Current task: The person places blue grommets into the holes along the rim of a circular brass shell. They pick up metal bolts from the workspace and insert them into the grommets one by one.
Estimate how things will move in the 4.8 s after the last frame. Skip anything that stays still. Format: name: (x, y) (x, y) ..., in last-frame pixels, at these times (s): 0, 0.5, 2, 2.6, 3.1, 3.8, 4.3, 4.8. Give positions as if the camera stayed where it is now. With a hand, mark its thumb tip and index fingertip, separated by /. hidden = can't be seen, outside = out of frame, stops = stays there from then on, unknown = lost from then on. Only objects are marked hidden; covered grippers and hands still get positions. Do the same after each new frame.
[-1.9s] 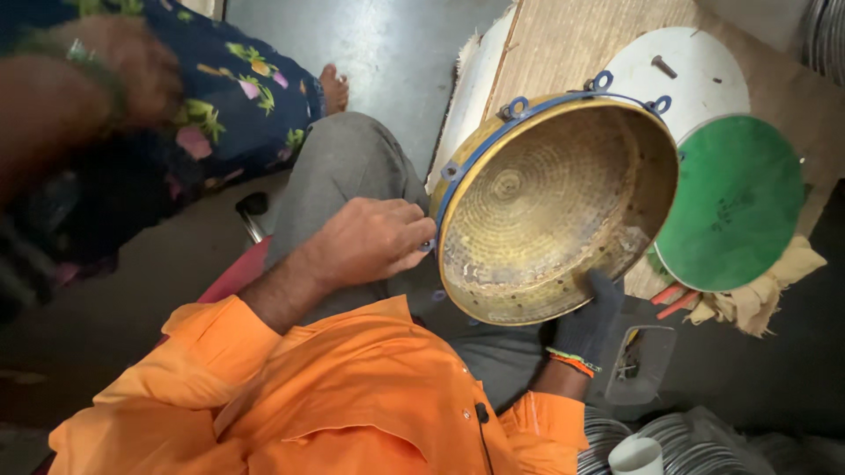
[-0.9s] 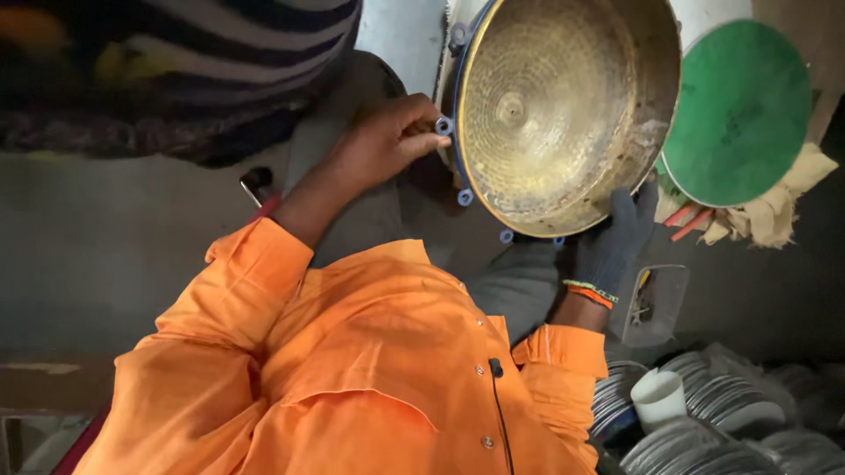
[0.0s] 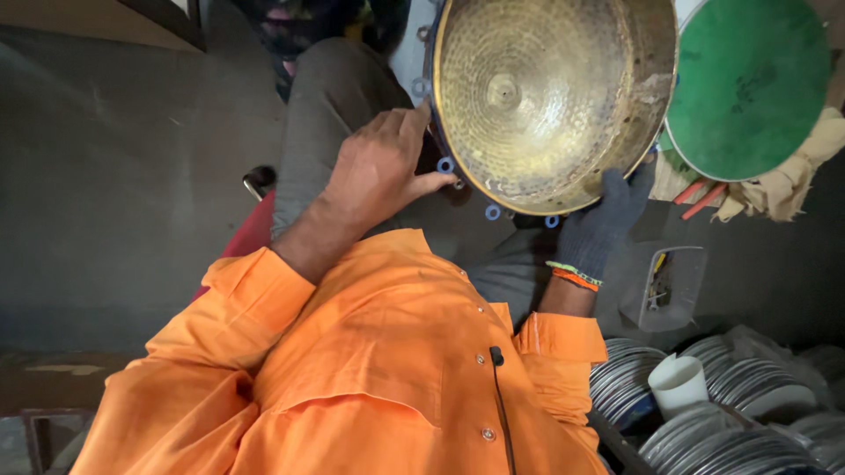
brass drum shell with blue eyelet ring: (554, 82) (552, 71) (556, 112) (539, 120) (525, 111) (557, 116) (559, 107) (559, 107)
left hand: (450, 182)/(423, 113) (439, 173)/(429, 142) (409, 172)/(408, 147) (393, 173)/(390, 149) (381, 165)/(377, 144) (411, 132)/(399, 143) (433, 202)/(420, 120) (423, 180)/(418, 121)
right hand: (607, 177)/(642, 137) (592, 186)/(642, 153) (562, 225)/(577, 212) (574, 225)/(581, 206) (567, 226)/(583, 211) (622, 207)/(639, 172) (613, 201)/(631, 170) (620, 201)/(638, 171)

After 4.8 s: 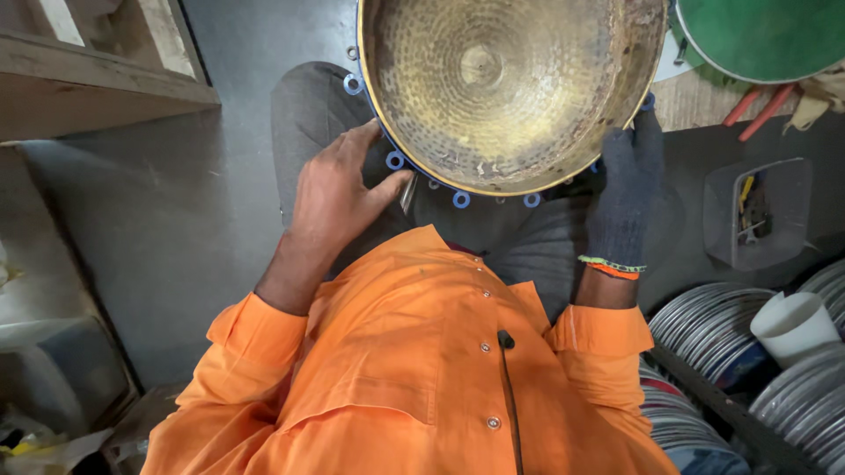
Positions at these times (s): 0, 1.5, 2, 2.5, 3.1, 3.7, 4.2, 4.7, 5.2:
left hand: (400, 173)/(377, 121) (370, 143)/(362, 126) (368, 144)/(363, 124) (367, 149)/(362, 126) (364, 152)/(357, 136) (368, 157)/(361, 136) (370, 136)/(359, 122) (368, 123)/(370, 118) (401, 159)/(380, 112)
right hand: (613, 134)/(631, 94) (642, 147)/(628, 120) (602, 172)/(622, 136) (599, 170)/(618, 153) (592, 190)/(609, 177) (593, 192)/(609, 177) (616, 160)/(632, 144) stops

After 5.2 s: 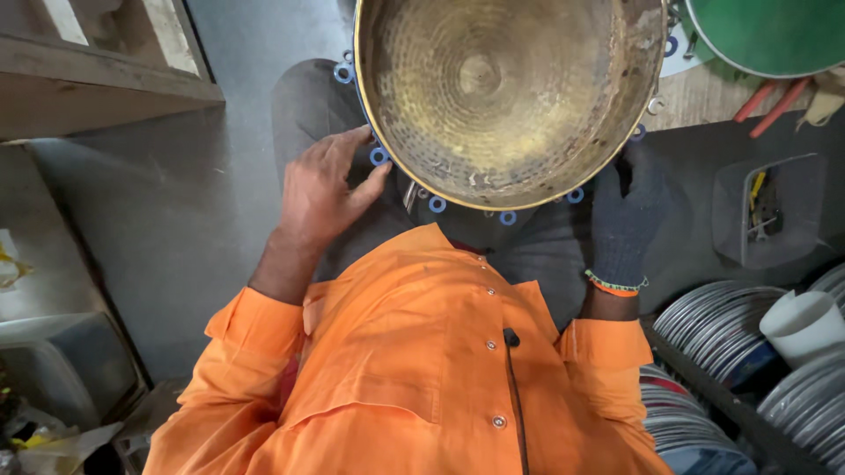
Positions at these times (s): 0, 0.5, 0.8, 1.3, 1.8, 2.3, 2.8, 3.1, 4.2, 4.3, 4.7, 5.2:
brass drum shell with blue eyelet ring: (510, 69) (505, 66) (505, 68) (505, 74) (500, 78) (497, 80) (483, 76) (485, 77) (489, 74) (491, 77) (496, 80) (495, 83)
left hand: (389, 169)/(367, 123) (382, 161)/(362, 127) (373, 151)/(361, 130) (373, 153)/(363, 136) (372, 150)/(359, 139) (369, 154)/(357, 139) (357, 166)/(345, 154) (356, 165)/(340, 160) (360, 168)/(346, 155) (361, 171)/(347, 158) stops
right hand: (604, 165)/(620, 148) (606, 153)/(617, 140) (605, 150)/(620, 140) (605, 158)/(616, 140) (607, 158)/(621, 146) (607, 166)/(620, 148) (596, 192)/(609, 180) (599, 199)/(609, 188) (593, 200)/(602, 189) (594, 199)/(602, 187) (586, 201)/(594, 193) (580, 202)/(593, 190)

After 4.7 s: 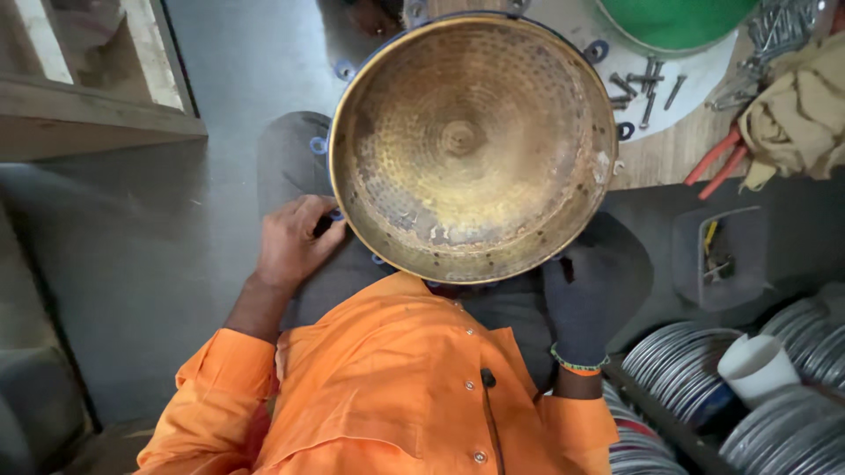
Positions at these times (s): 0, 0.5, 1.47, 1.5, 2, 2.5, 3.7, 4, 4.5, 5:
brass drum shell with blue eyelet ring: (473, 148) (472, 150) (459, 151) (458, 151) (457, 147) (456, 143) (479, 148) (478, 152) (475, 156) (467, 153)
left hand: (344, 222)/(336, 207) (342, 224)/(334, 208) (340, 219)/(325, 209) (340, 219)/(325, 209) (340, 216)/(328, 204) (332, 195)/(332, 188) (358, 216)/(348, 196) (355, 209)/(345, 193) (354, 208)/(345, 195) (349, 205)/(342, 188)
right hand: (549, 257)/(557, 250) (545, 258)/(556, 248) (545, 261)/(555, 249) (545, 261)/(555, 249) (550, 254)/(562, 240) (557, 222)/(566, 213) (567, 219)/(575, 210) (566, 220)/(575, 213) (564, 221)/(573, 215) (562, 231)/(573, 219)

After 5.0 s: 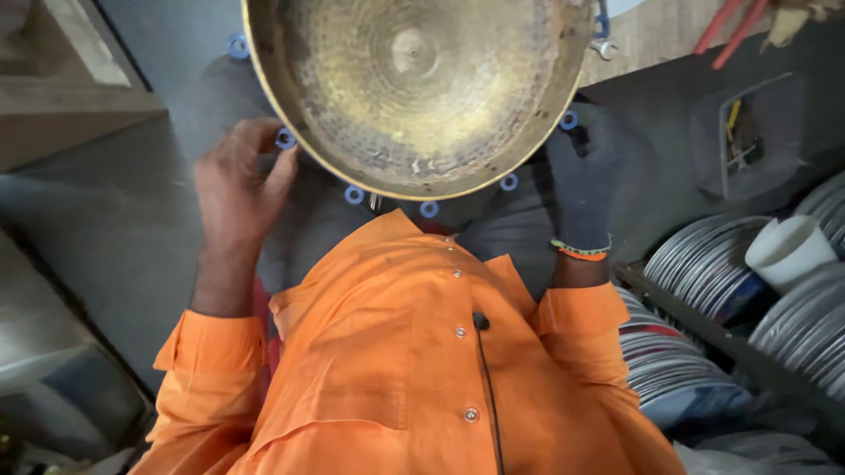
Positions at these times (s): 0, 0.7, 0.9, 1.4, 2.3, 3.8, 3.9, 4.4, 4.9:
brass drum shell with blue eyelet ring: (419, 53) (417, 45) (417, 46) (424, 46) (431, 45) (432, 56) (433, 52) (426, 59) (417, 26)
left hand: (295, 148)/(280, 128) (297, 151)/(284, 140) (298, 154)/(283, 145) (301, 156)/(285, 149) (309, 165)/(298, 153) (309, 184)/(294, 168) (310, 185)/(294, 167) (313, 184)/(295, 169) (298, 155)/(286, 137)
right hand: (551, 129)/(562, 111) (559, 148)/(569, 132) (558, 154)/(568, 140) (559, 160)/(571, 145) (555, 159)/(568, 142) (536, 149)/(552, 135) (536, 149)/(552, 139) (513, 150)/(532, 144) (540, 126)/(557, 120)

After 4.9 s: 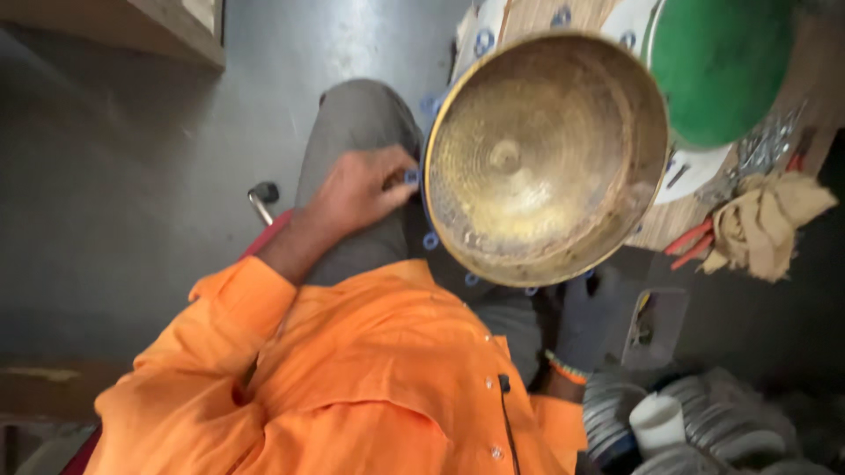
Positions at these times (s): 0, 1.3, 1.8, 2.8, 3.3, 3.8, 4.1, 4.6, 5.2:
brass drum shell with blue eyelet ring: (545, 160) (549, 157) (548, 162) (548, 174) (534, 176) (534, 179) (533, 178) (542, 174) (551, 175)
left hand: (412, 189)/(412, 171) (427, 206)/(419, 152) (421, 191)/(417, 161) (421, 182)/(422, 160) (413, 176)/(414, 162) (422, 179)/(419, 162) (417, 178)/(416, 163) (416, 179)/(417, 162) (423, 176)/(423, 159)

